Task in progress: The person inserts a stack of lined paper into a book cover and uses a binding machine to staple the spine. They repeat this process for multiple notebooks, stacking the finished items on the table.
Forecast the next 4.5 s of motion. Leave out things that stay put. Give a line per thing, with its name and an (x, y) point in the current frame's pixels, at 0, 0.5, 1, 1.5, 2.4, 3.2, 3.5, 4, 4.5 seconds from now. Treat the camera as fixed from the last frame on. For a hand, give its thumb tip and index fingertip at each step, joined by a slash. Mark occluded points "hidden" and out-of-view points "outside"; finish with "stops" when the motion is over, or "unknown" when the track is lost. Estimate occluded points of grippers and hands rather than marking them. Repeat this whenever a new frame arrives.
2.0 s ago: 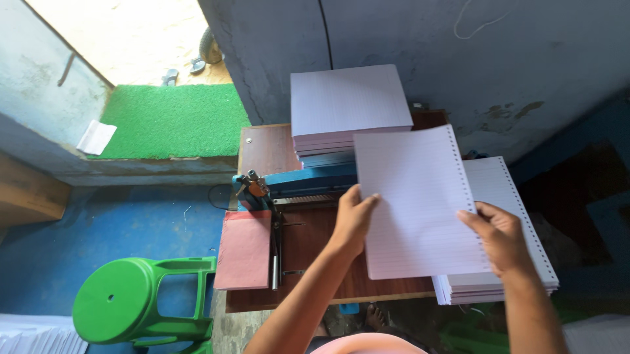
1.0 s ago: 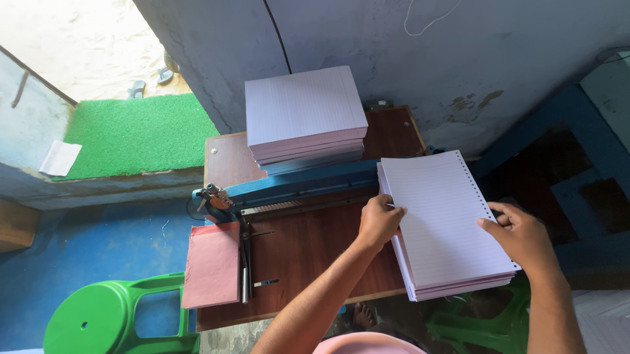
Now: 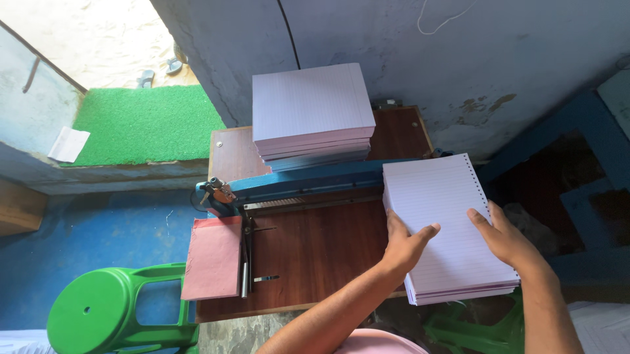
left hand: (436, 228)/(389, 211) (385, 191)/(360, 183) (346, 187)/(334, 181) (336, 185)/(325, 180) (333, 190)/(325, 187) (318, 147)/(326, 148) (297, 122)/(306, 123) (295, 123)/(306, 125) (288, 130)/(300, 133)
right hand: (470, 212)/(490, 203) (418, 158)/(421, 135) (372, 128)/(363, 120) (369, 124)/(367, 122) (368, 125)/(365, 122) (375, 114)/(368, 106) (375, 109)/(369, 103) (365, 127)/(363, 111) (371, 112)/(373, 120)

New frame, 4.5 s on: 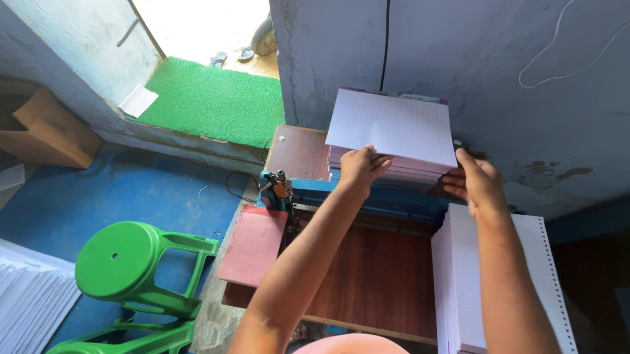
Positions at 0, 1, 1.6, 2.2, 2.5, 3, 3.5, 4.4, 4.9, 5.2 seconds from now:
lined paper bundle with light blue back cover: (392, 128) (353, 231) (347, 256) (343, 246) stops
left hand: (368, 146)/(378, 152) (322, 265)/(331, 273) (325, 278)/(334, 284) (325, 265)/(335, 268) (325, 265)/(334, 268) (330, 264)/(328, 269) (328, 260)/(322, 274) (325, 272)/(326, 276) stops
right hand: (461, 151)/(456, 160) (399, 276)/(392, 274) (390, 287)/(384, 286) (385, 267)/(381, 265) (386, 267)/(386, 263) (384, 265)/(391, 255) (387, 265)/(392, 256) (380, 261)/(389, 252) stops

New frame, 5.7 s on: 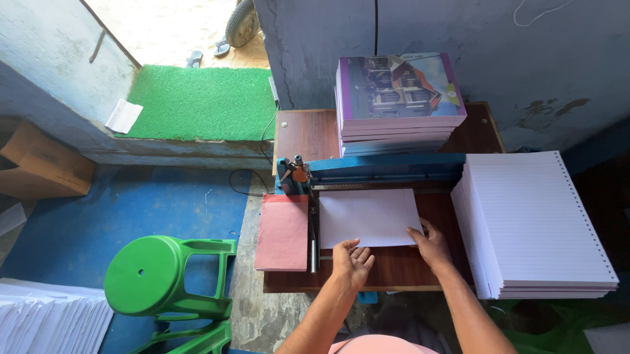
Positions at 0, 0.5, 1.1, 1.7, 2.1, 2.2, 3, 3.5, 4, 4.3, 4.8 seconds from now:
lined paper bundle with light blue back cover: (369, 217) (371, 218) (372, 218) (373, 218) (373, 218) (374, 221) (378, 235) (391, 221) (442, 180) (499, 205) (547, 219)
left hand: (356, 242)/(354, 248) (356, 244)/(355, 247) (357, 247)/(357, 246) (353, 240)/(355, 241) (354, 240)/(358, 242) (354, 243)/(359, 246) (383, 281)/(383, 259) (376, 233)/(386, 222) (401, 180)/(403, 174) (454, 191)/(453, 188) (508, 206)/(497, 205)
right hand: (405, 225)/(414, 214) (405, 226)/(416, 214) (400, 241)/(424, 219) (416, 232)/(429, 228) (422, 232)/(421, 232) (424, 236)/(420, 236) (421, 254)/(415, 253) (455, 225)/(429, 228) (492, 202)/(482, 190) (546, 216)/(535, 209) (589, 227)/(583, 224)

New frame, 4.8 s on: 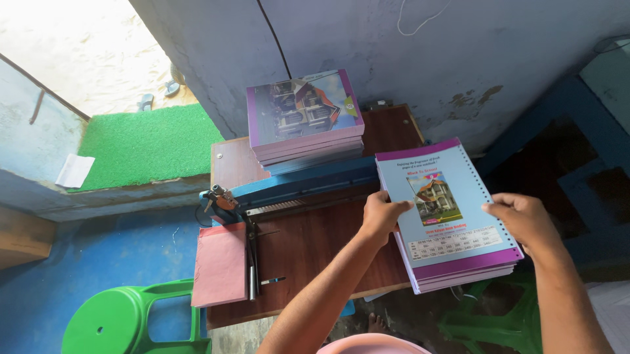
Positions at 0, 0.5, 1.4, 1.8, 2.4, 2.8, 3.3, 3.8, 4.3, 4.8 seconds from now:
lined paper bundle with light blue back cover: (444, 207) (451, 207) (459, 207) (462, 203) (469, 203) (462, 207) (339, 219) stops
left hand: (409, 201)/(404, 201) (403, 195)/(395, 193) (422, 200)/(391, 191) (425, 206)/(390, 194) (427, 206)/(397, 191) (418, 204)/(396, 190) (374, 203)/(355, 198) (313, 207)/(318, 205) (304, 217)/(310, 214) (298, 218)/(304, 215)
right hand: (486, 207)/(484, 205) (483, 208)/(487, 194) (483, 181)/(462, 191) (473, 192)/(472, 189) (466, 193)/(480, 185) (467, 193)/(477, 185) (446, 164)/(461, 148) (303, 140)/(302, 131) (307, 136)/(306, 132) (308, 133)/(307, 128)

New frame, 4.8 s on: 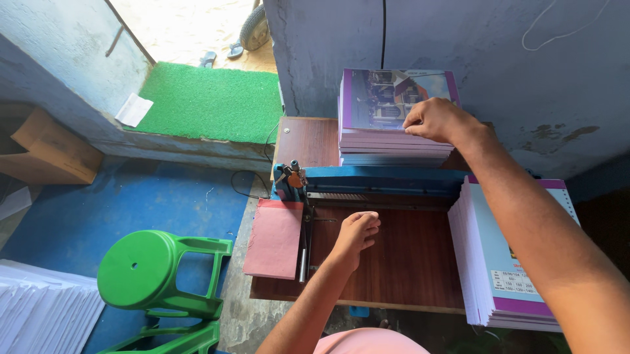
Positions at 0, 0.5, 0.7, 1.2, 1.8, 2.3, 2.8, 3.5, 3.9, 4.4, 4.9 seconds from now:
paper bundle with purple house-picture front cover: (401, 100) (401, 96) (396, 108) (381, 180) (370, 239) (375, 231) (375, 232) (376, 227) stops
left hand: (374, 216)/(376, 214) (348, 165)/(337, 151) (348, 142)/(323, 104) (335, 173)/(341, 165) (318, 231)/(321, 228) (327, 228)/(330, 223) (322, 226)/(323, 214) (322, 221)/(325, 217) stops
right hand: (408, 133)/(406, 128) (414, 117)/(416, 121) (410, 127)/(410, 126) (420, 181)/(423, 177) (424, 250)/(425, 241) (426, 242)/(428, 231) (429, 242)/(426, 233) (430, 236)/(425, 234) (436, 234)/(429, 233) (438, 231)/(431, 232) (440, 234)/(437, 236)

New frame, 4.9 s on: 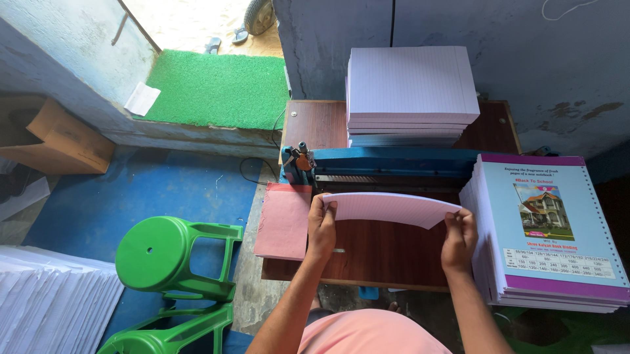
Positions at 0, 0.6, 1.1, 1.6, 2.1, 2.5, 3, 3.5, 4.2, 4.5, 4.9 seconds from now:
paper bundle with purple house-picture front cover: (389, 207) (390, 220) (385, 233) (383, 229) (384, 219) (379, 215) (372, 213) stops
left hand: (332, 204)/(336, 201) (330, 215)/(333, 210) (325, 247)/(336, 238) (334, 247)/(344, 241) (335, 235)/(344, 229) (327, 230)/(338, 225) (363, 256)/(357, 243) (365, 236)/(365, 239) (361, 230)/(359, 230) (359, 235)/(356, 236) (359, 238)/(357, 237)
right hand: (451, 213)/(448, 215) (467, 227)/(449, 225) (448, 252)/(445, 247) (436, 245)/(436, 235) (433, 236)/(436, 228) (428, 228)/(430, 220) (422, 223)/(422, 215) (423, 222)/(416, 217) (411, 222)/(411, 215) (412, 222)/(414, 215) (415, 219)/(416, 215)

